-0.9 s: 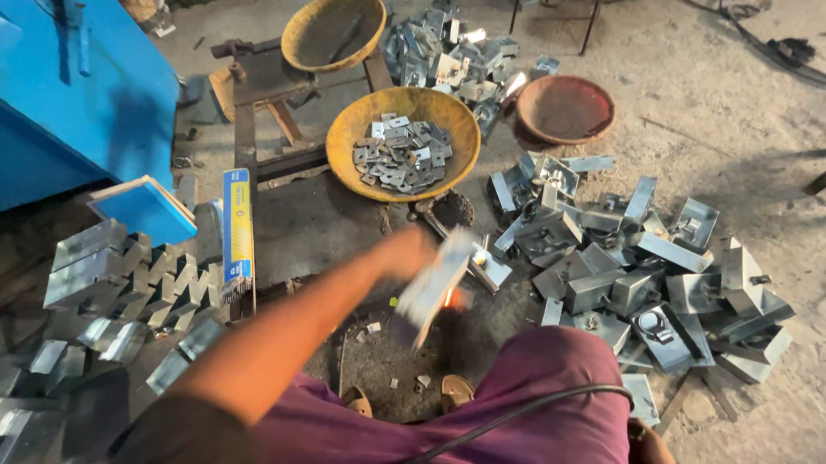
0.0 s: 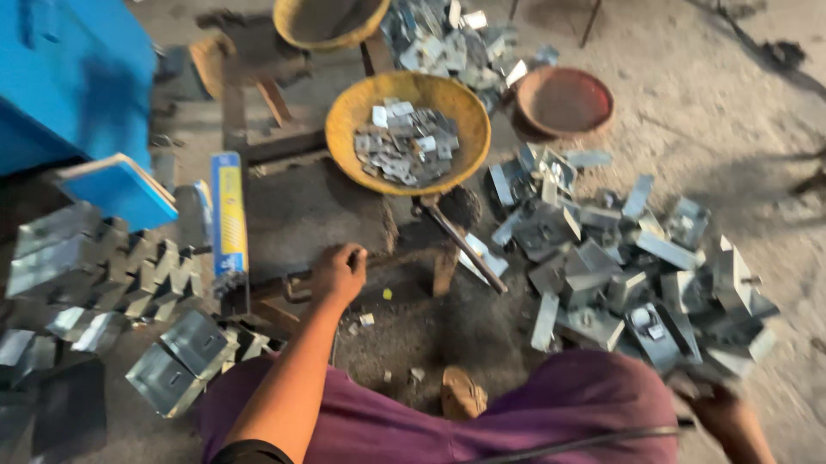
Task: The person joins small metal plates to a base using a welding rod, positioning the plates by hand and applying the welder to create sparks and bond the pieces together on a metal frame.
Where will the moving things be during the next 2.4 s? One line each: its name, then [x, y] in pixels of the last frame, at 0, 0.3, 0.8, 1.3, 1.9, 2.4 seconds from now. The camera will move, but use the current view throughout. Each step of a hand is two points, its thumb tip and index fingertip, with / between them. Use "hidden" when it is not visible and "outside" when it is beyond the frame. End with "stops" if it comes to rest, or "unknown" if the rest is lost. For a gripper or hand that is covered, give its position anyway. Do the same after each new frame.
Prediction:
folded sheet-metal box: [703, 378] [608, 275] [558, 218] [578, 219] stops
welding electrode holder with black cable: [594, 440] [594, 440] [594, 440] [594, 440] outside outside
left hand: [363, 249]/[358, 248] [360, 261]/[350, 263] [366, 265]/[356, 264] [364, 260]/[355, 260] [502, 447]/[503, 409] [506, 442]/[508, 419]
right hand: [669, 372]/[683, 371] [596, 288]/[613, 271] [564, 237]/[573, 232] [685, 386]/[693, 393] [755, 433]/[750, 428] outside

